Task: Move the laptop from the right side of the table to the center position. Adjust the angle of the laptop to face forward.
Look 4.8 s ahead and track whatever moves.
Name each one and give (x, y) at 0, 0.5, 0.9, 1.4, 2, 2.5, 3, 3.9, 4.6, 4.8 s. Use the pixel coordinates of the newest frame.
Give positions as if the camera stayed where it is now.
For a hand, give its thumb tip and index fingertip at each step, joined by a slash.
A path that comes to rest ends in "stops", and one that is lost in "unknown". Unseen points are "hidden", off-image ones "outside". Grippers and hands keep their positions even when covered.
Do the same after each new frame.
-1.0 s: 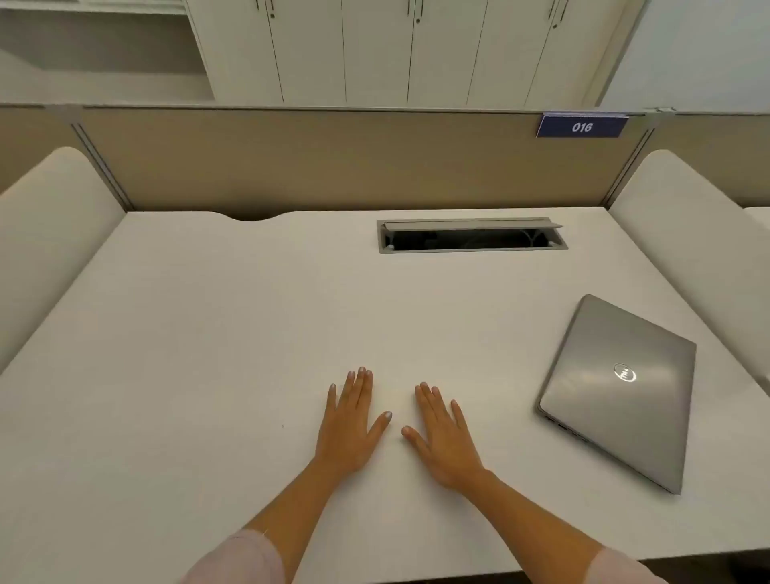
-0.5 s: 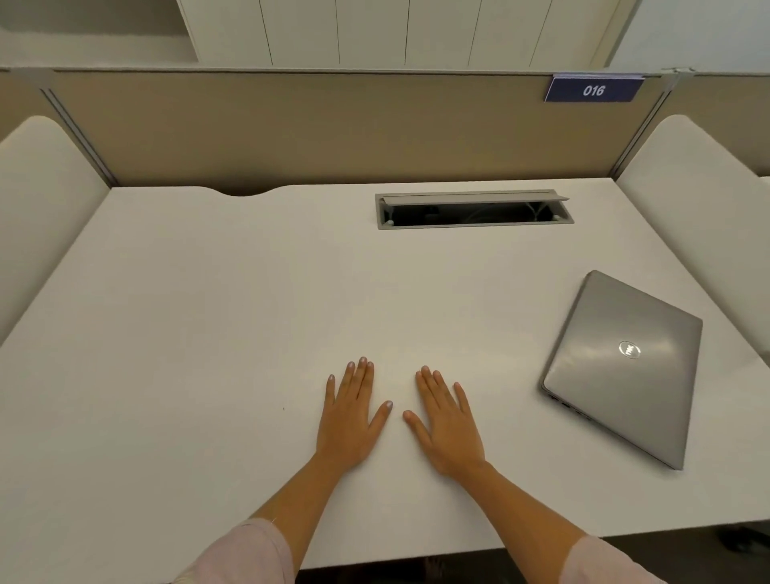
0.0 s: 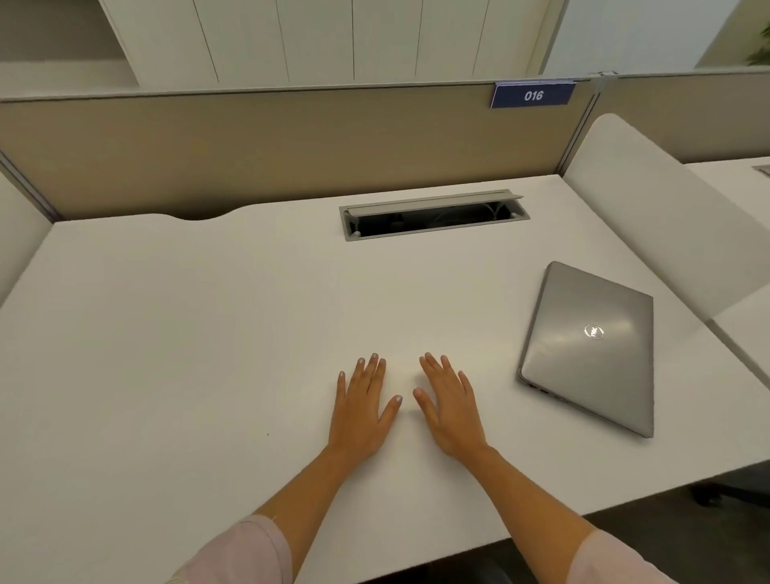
closed silver Dell laptop: (593, 334) (593, 334) (604, 335) (600, 334) (585, 332) (514, 318) (439, 331) (421, 328) stops
left hand: (395, 394)/(379, 357) (496, 370)/(477, 337) (556, 367)/(525, 338) (573, 371)/(520, 335) (569, 377)/(515, 342) (495, 369)/(444, 333) (411, 379)/(368, 341) (380, 361)/(353, 326) (440, 396)/(389, 346) (450, 403)/(394, 350)
right hand: (418, 388)/(423, 356) (540, 343)/(553, 321) (637, 349)/(658, 333) (629, 330)/(656, 323) (612, 335)/(633, 336) (547, 319)/(566, 311) (481, 322)/(493, 323) (484, 337)/(483, 336) (472, 317)/(486, 292) (468, 316)/(482, 291)

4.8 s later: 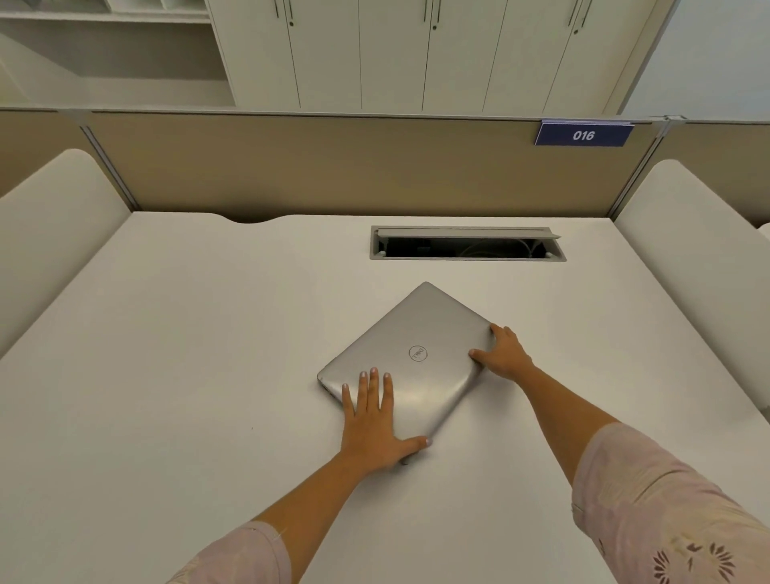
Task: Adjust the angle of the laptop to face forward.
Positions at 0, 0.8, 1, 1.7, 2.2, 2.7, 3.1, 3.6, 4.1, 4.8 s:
closed silver Dell laptop: (417, 355) (417, 355) (417, 356) (408, 354) (407, 351) (407, 351) (400, 346) (394, 341) stops
left hand: (429, 437)/(385, 372) (422, 449)/(384, 372) (408, 449)/(381, 370) (365, 432)/(369, 354) (366, 420)/(360, 351) (385, 411)/(381, 371) (367, 400)/(370, 363) (358, 390)/(364, 353) stops
right hand: (471, 351)/(493, 328) (471, 352)/(496, 325) (472, 359)/(500, 334) (463, 382)/(505, 368) (454, 387)/(467, 357) (455, 397)/(453, 361) (441, 397)/(443, 362) (429, 394)/(436, 361) (431, 392)/(436, 360) (435, 393)/(437, 358)

